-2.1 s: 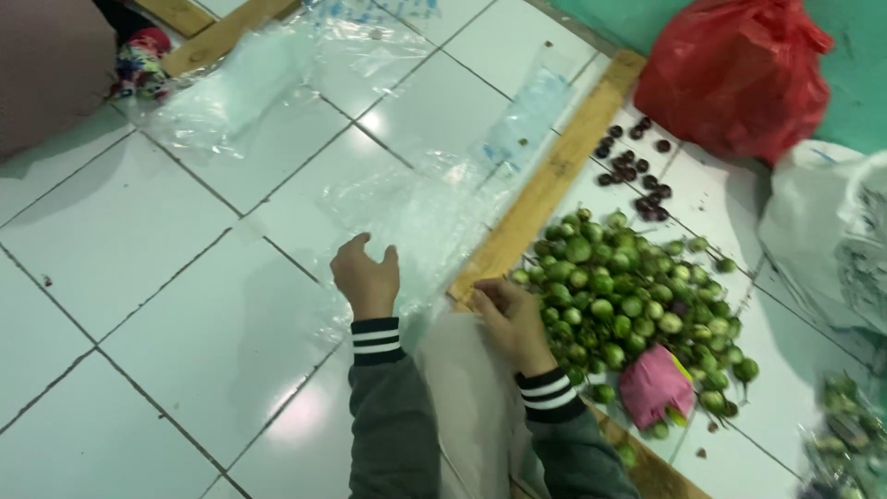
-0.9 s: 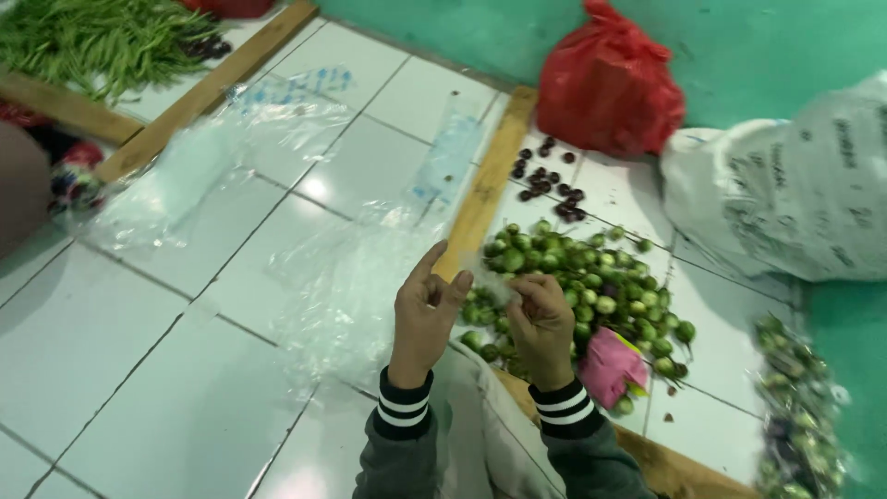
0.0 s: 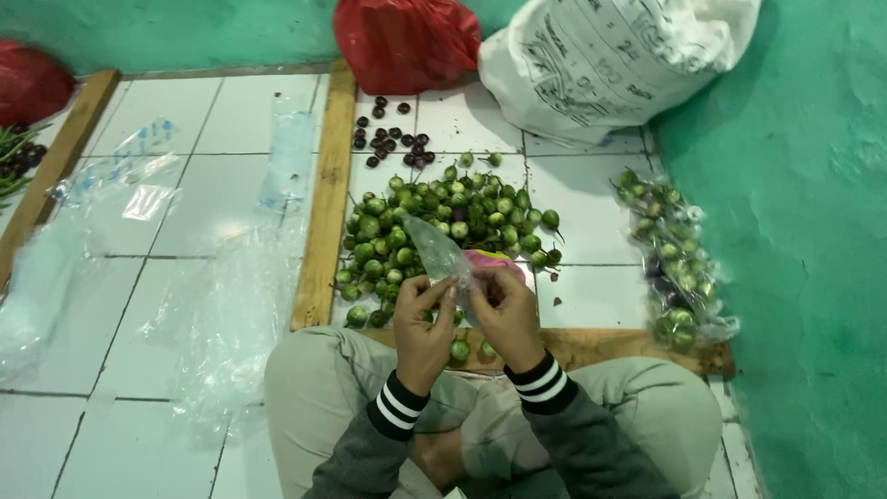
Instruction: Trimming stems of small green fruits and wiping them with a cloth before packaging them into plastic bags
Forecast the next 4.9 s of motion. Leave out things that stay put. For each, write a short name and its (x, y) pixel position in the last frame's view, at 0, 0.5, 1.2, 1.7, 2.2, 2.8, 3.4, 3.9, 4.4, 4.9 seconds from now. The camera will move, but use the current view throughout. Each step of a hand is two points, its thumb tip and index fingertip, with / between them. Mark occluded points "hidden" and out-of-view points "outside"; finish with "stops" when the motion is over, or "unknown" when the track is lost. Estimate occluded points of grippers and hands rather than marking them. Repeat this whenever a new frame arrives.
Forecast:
small clear plastic bag: (441, 256) (415, 266) (444, 294) (434, 291) (431, 291) (446, 297) (442, 301) stops
small round green fruit: (486, 351) (486, 351) (486, 351) (486, 351) (472, 332) (449, 302) (451, 301) (434, 297) (441, 309) hidden
left hand: (448, 292)/(457, 278) (430, 286)/(443, 303) (424, 313)/(424, 300) (412, 302)/(408, 298) (410, 305)/(414, 291) (434, 305)/(447, 303) (435, 317)/(439, 291) (419, 298)/(425, 286) (427, 308)/(431, 300) (416, 288)/(425, 286)
right hand: (470, 290)/(470, 277) (459, 300)/(452, 286) (466, 296)/(479, 265) (473, 328)/(496, 326) (473, 335)/(485, 335) (441, 313)/(447, 289) (444, 302)/(460, 296) (445, 296)/(444, 290) (449, 304)/(446, 301) (469, 322)/(471, 317)

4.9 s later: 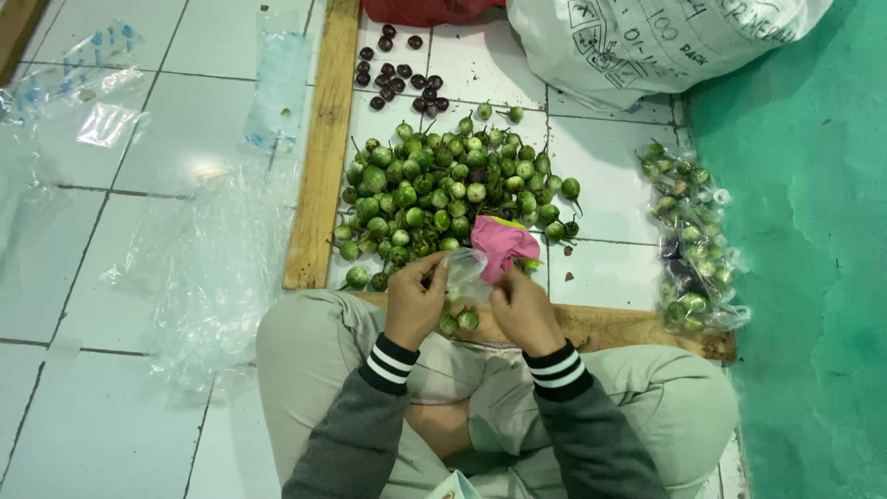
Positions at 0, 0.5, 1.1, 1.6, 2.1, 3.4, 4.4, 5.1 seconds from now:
small clear plastic bag: (466, 273) (465, 274) (475, 276) (478, 282) (482, 288) (466, 278) stops
small round green fruit: (468, 319) (468, 316) (479, 274) (479, 275) hidden hidden hidden hidden
small round green fruit: (448, 324) (448, 324) (448, 324) hidden hidden (470, 320) (468, 271) (464, 276)
left hand: (441, 256)/(448, 253) (443, 259)/(451, 256) (454, 265)/(463, 266) (465, 273)/(472, 265) (471, 278)/(479, 265) (446, 264)/(453, 256) (453, 263)/(461, 258) (449, 261)/(455, 262)
right hand: (491, 295)/(491, 289) (452, 327)/(477, 320) (475, 288)/(484, 259) (488, 280)/(487, 276) (495, 285)/(498, 262) (465, 337)/(457, 302) (465, 289)/(475, 267) (476, 272)/(472, 269)

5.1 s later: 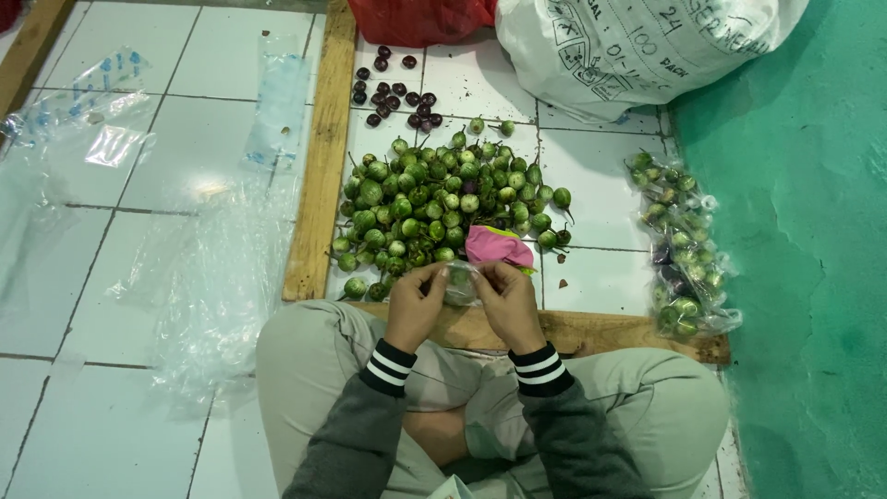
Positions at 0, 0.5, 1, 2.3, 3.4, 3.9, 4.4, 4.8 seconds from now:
small clear plastic bag: (460, 284) (466, 293) (474, 307) (509, 317) (520, 283) (528, 331) (491, 292) (488, 287)
left hand: (445, 265)/(451, 267) (458, 287)/(455, 283) (472, 301)/(464, 286) (506, 324)/(523, 315) (508, 270)/(518, 261) (528, 316)/(531, 313) (478, 282)/(489, 273) (481, 287)/(485, 283)
right hand: (471, 275)/(468, 273) (468, 291)/(474, 289) (479, 300)/(473, 287) (537, 267)/(531, 268) (513, 288)/(512, 302) (519, 290)/(509, 297) (488, 294)/(486, 278) (487, 289)/(480, 283)

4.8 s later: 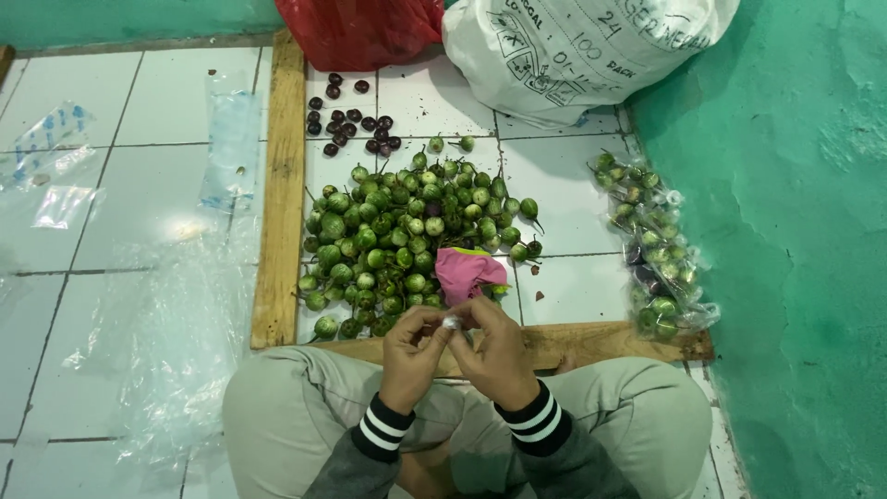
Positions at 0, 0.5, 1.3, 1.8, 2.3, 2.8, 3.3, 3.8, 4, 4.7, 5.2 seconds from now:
small clear plastic bag: (452, 327) (443, 328) (439, 336) (484, 310) (594, 235) (644, 213) (635, 218) (627, 220) stops
pink cloth with yellow trim: (468, 272) (468, 272) (468, 272) (468, 272) (468, 272) (468, 272) (468, 272) (468, 272) (468, 272) (446, 284) (436, 324)
left hand: (449, 322)/(453, 317) (446, 328)/(452, 335) (436, 325)/(444, 321) (487, 323)/(487, 308) (608, 237)/(577, 225) (666, 214)/(652, 203) (619, 263)/(622, 251) (456, 341)/(463, 335) (451, 338)/(453, 326) (440, 320)/(432, 314) (436, 317)/(433, 305)
right hand: (453, 327)/(446, 321) (449, 328)/(457, 324) (460, 344)/(456, 325) (531, 293)/(531, 312) (649, 219)/(648, 217) (661, 226)/(676, 218) (646, 225)/(655, 222) (560, 247)/(570, 236) (495, 280)/(503, 254) (453, 301)/(456, 273) (448, 308)/(452, 317)

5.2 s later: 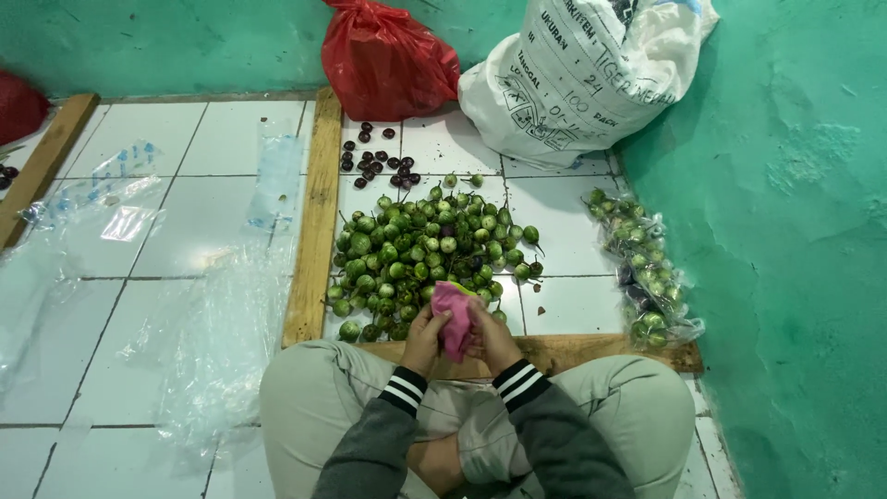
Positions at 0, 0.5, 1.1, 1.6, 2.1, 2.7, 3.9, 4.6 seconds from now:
pink cloth with yellow trim: (453, 316) (480, 336) (472, 350) (500, 317) (562, 261) (567, 262) (474, 303) (464, 303)
left hand: (453, 311)/(450, 303) (477, 332)/(468, 332) (467, 322)/(457, 327) (436, 315)/(443, 323) (426, 302)/(431, 306) (497, 324)/(504, 314) (478, 315)/(474, 321) (472, 289)/(469, 315)
right hand: (465, 297)/(467, 312) (495, 311)/(501, 314) (469, 339)/(482, 337) (517, 292)/(527, 316) (602, 245)/(578, 235) (602, 242)/(581, 235) (478, 283)/(481, 305) (470, 289)/(469, 294)

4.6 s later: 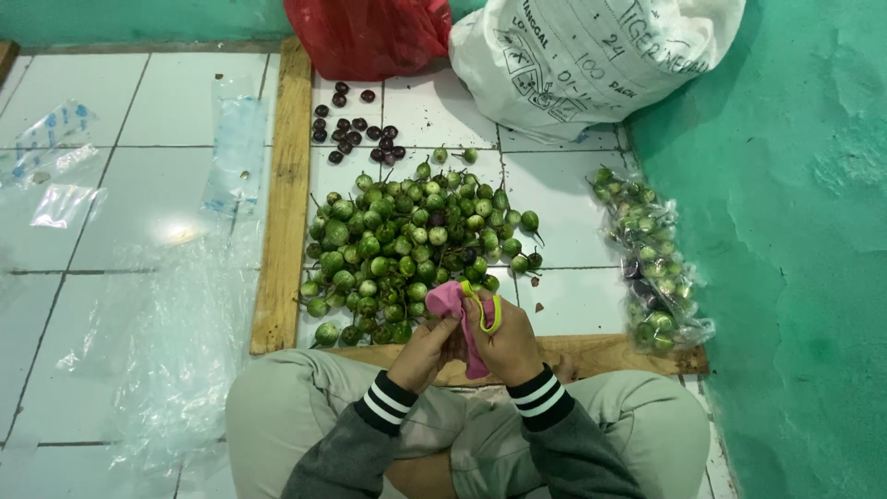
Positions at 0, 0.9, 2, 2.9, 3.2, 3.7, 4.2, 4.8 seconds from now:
pink cloth with yellow trim: (460, 319) (471, 304) (471, 305) (471, 303) (464, 305) (463, 305) (470, 300) (462, 308)
left hand: (469, 304)/(466, 335) (473, 320)/(466, 297) (467, 317)/(460, 291) (455, 307)/(460, 296) (454, 307)/(459, 300) (451, 303)/(454, 293) (445, 296)/(451, 299) (450, 301)/(453, 296)
right hand: (467, 305)/(466, 307) (470, 298)/(464, 293) (470, 297)/(464, 287) (482, 295)/(474, 286) (462, 296)/(460, 283) (461, 300)/(457, 285) (476, 292)/(474, 284) (463, 295)/(465, 284)

